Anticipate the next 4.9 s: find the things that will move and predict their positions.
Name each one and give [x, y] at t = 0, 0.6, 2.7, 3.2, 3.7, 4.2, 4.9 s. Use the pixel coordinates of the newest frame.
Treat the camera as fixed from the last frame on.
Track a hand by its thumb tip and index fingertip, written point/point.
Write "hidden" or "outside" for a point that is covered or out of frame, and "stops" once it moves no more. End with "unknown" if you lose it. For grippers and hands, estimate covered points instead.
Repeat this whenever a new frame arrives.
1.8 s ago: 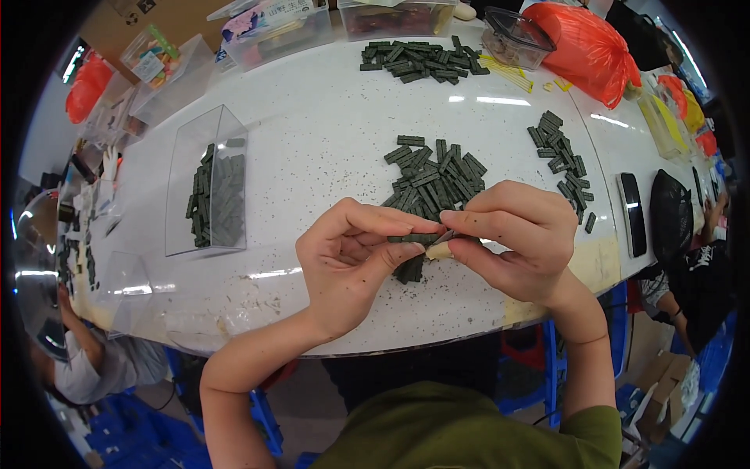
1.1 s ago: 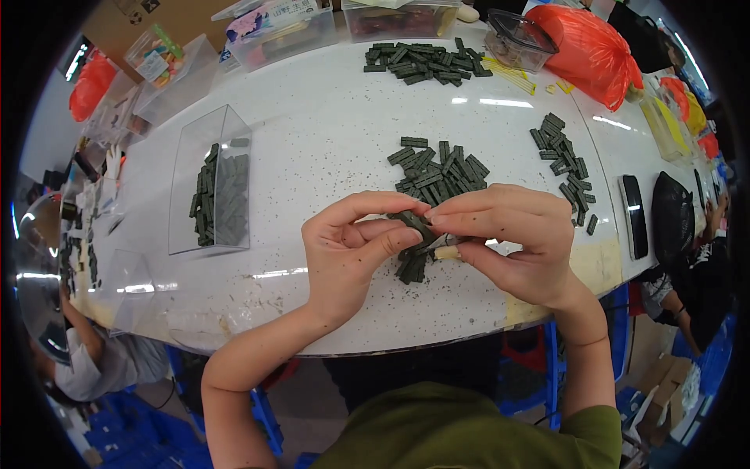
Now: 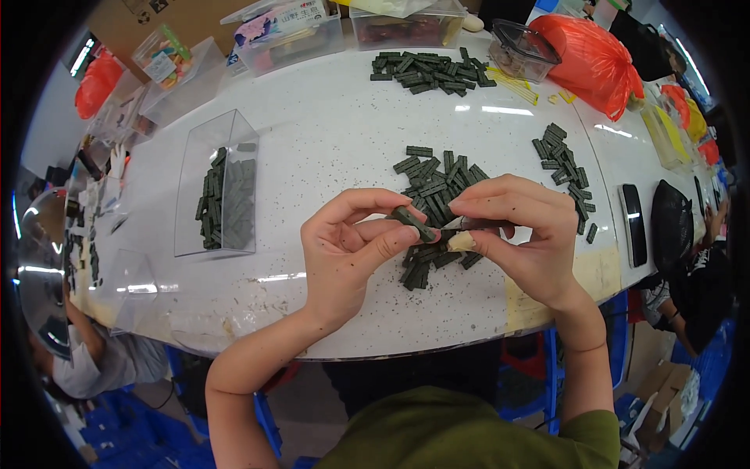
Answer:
small metal craft knife: [471, 224] [461, 239] [454, 239] [455, 240] [455, 239] [448, 245] [451, 246]
dark green plastic piece: [415, 224] [426, 240] hidden [425, 239] [424, 238] [423, 237] [405, 209]
left hand: [415, 244]/[403, 200] [420, 255]/[417, 221] unknown
right hand: [468, 241]/[456, 214] [459, 259]/[448, 226] [451, 253]/[452, 225] [450, 254]/[455, 228] [450, 254]/[450, 221] [452, 251]/[452, 227] [449, 238]/[449, 222]

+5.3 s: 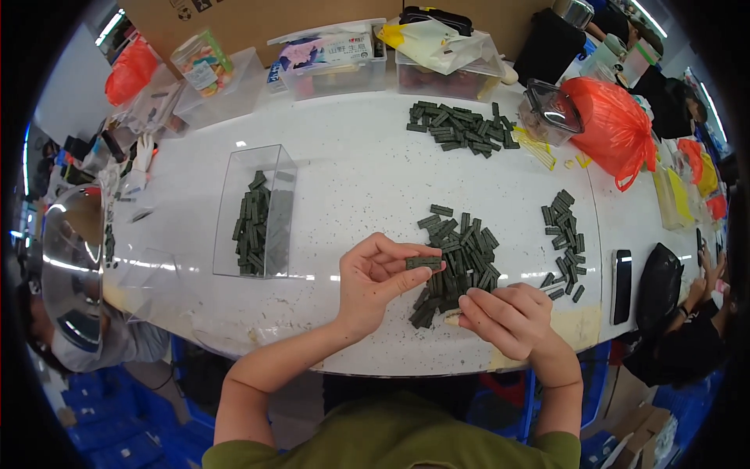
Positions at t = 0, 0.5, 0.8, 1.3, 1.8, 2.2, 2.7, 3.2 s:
small metal craft knife: [459, 311] [478, 291] [475, 282] [470, 267] [465, 253] [465, 243] [458, 261] [470, 275]
dark green plastic piece: [423, 263] [395, 280] [313, 321] [296, 312] [407, 283] [398, 268] [402, 263] [447, 269]
left hand: [423, 276]/[412, 258] [400, 293]/[400, 272] [324, 321]/[321, 311] [311, 313]/[306, 303] [404, 290]/[408, 288] [399, 271]/[405, 269] [403, 269]/[404, 257] [441, 281]/[450, 258]
right hand: [452, 282]/[458, 276] [472, 286]/[481, 283] [464, 277]/[474, 275] [453, 238]/[460, 242] [455, 249]/[466, 250] [456, 245]/[455, 239] [458, 260]/[460, 254] [466, 281]/[466, 267]

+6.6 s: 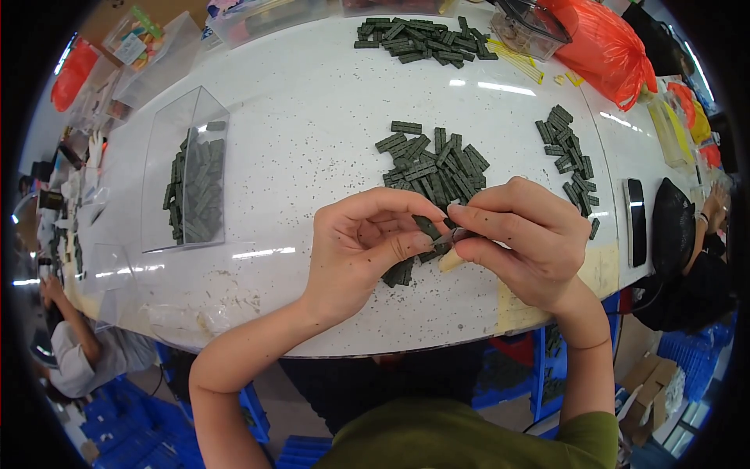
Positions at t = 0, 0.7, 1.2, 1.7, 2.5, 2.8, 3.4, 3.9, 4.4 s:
small metal craft knife: [463, 233] [487, 208] [472, 223] [463, 203] [457, 209] [449, 222] [450, 224] [452, 229] [446, 230]
dark green plastic piece: [430, 232] [429, 221] [425, 211] hidden hidden hidden hidden hidden hidden
dark green plastic piece: hidden hidden hidden hidden [420, 203] [415, 213] [418, 217] [418, 220] [423, 222]
left hand: [428, 252]/[429, 216] [426, 240]/[421, 201] [416, 222]/[406, 178] [224, 157]/[216, 123] [411, 227]/[427, 186] [412, 237]/[429, 183] [413, 243]/[429, 190] [415, 246]/[431, 199] [418, 249]/[433, 200]
right hand: [450, 249]/[454, 215] [472, 230]/[470, 197] [470, 232]/[460, 203] [464, 215]/[441, 194] [446, 223]/[439, 196] [447, 233]/[442, 211] [450, 239]/[442, 213] [449, 243]/[445, 214] [452, 236]/[447, 220]

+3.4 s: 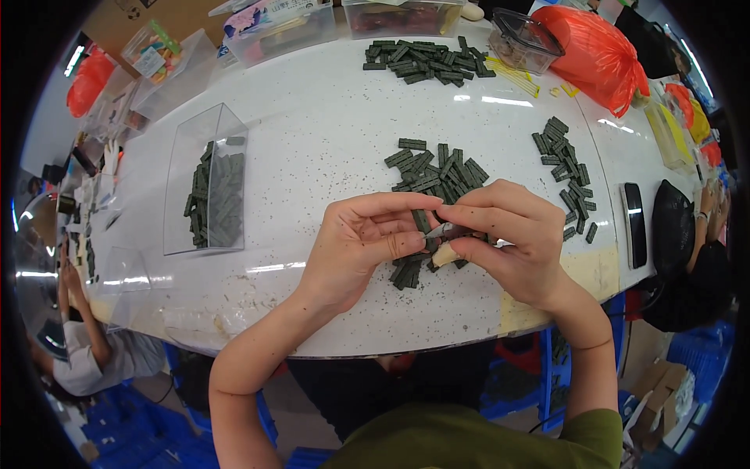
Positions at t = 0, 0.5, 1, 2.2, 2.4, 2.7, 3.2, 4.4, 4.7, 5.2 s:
small metal craft knife: [452, 230] [454, 234] [449, 235] [487, 191] [482, 195] [485, 191] [477, 191] [465, 210] [468, 225] [465, 232]
clear plastic bin of green pieces: [206, 185] [206, 185] [206, 185] [206, 185] [197, 187] [184, 223] hidden hidden hidden hidden
clear plastic bin, nearly empty: [127, 286] [127, 286] [127, 286] [127, 286] [127, 286] [127, 286] [112, 234] [232, 140] stops
left hand: [419, 247]/[433, 200] [421, 250]/[435, 207] [424, 253]/[437, 209] [313, 202]/[326, 147] [215, 255]/[209, 208] [171, 296]/[168, 258] [96, 277]/[84, 254] [387, 219]/[395, 183] [417, 238]/[430, 215] [416, 251]/[424, 215]
right hand: [452, 244]/[445, 220] [452, 247]/[447, 221] [454, 241]/[449, 226] [476, 210]/[465, 180] [467, 210]/[460, 184] [469, 205]/[462, 182] [466, 205]/[456, 184] [464, 221]/[447, 204] [460, 232]/[443, 214] [465, 242]/[446, 218]

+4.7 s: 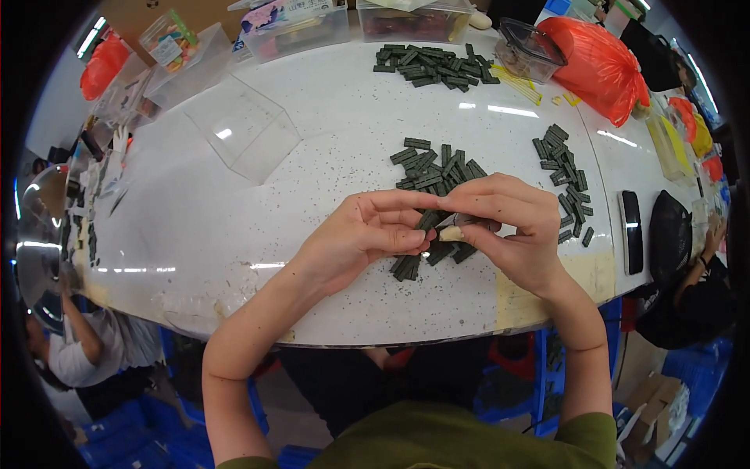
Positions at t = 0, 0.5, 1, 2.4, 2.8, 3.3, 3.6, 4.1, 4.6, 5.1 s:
small metal craft knife: [469, 219] [466, 226] [455, 239] [443, 241] [465, 225] [469, 222] [464, 228] [469, 227] [470, 227] [476, 219]
left hand: [420, 230]/[433, 210] [418, 242]/[427, 209] [424, 249]/[436, 214] [423, 255]/[433, 223] [420, 240]/[423, 211] [423, 242]/[416, 214] [424, 245]/[423, 212] [422, 245]/[419, 210] [425, 246]/[415, 208] [422, 241]/[422, 214]
right hand: [460, 226]/[445, 207] [465, 237]/[448, 212] [456, 252]/[441, 232] [455, 246]/[443, 237] [457, 238]/[444, 219] [458, 241]/[446, 209] [457, 245]/[446, 216] [460, 244]/[450, 216] [462, 247]/[452, 217] [468, 242]/[456, 213]

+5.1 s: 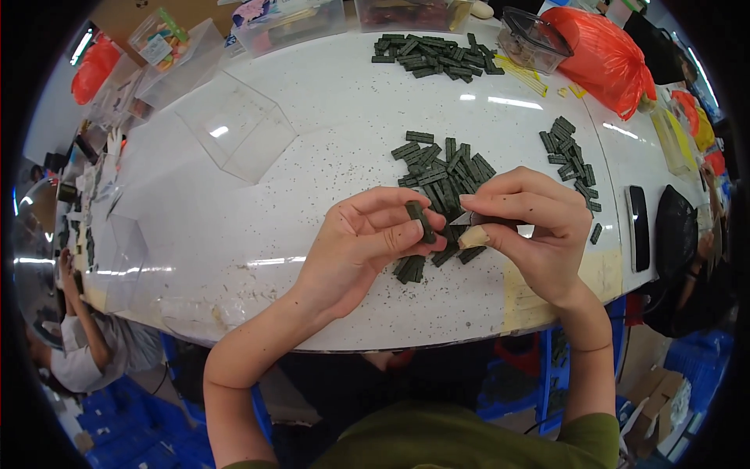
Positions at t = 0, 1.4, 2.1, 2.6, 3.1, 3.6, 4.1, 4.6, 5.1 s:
small metal craft knife: [483, 219] [463, 238] [476, 229] [477, 225] [475, 236] [472, 234] [486, 206] [479, 205] [456, 237]
dark green plastic piece: [421, 222] [425, 239] [411, 218] [420, 231] [428, 249] [420, 235] [247, 148] stops
dark green plastic piece: hidden hidden hidden hidden hidden hidden hidden [405, 191] [434, 208]
clear plastic bin, nearly empty: [237, 127] [237, 127] [237, 127] [237, 127] [237, 127] [237, 127] [238, 129] [229, 146] [229, 146]
left hand: [425, 244]/[424, 214] [423, 261]/[401, 237] [414, 245]/[405, 219] [416, 254]/[409, 214] [423, 264]/[424, 230] [410, 249]/[414, 210] [242, 126]/[230, 131] [410, 206]/[402, 181] [421, 225]/[424, 190]
right hand: [474, 243]/[461, 213] [470, 248]/[465, 226] [473, 240]/[466, 220] [475, 239]/[466, 211] [472, 249]/[466, 220] [472, 244]/[465, 221] [476, 214]/[472, 198] [468, 214]/[463, 200] [459, 241]/[445, 226]

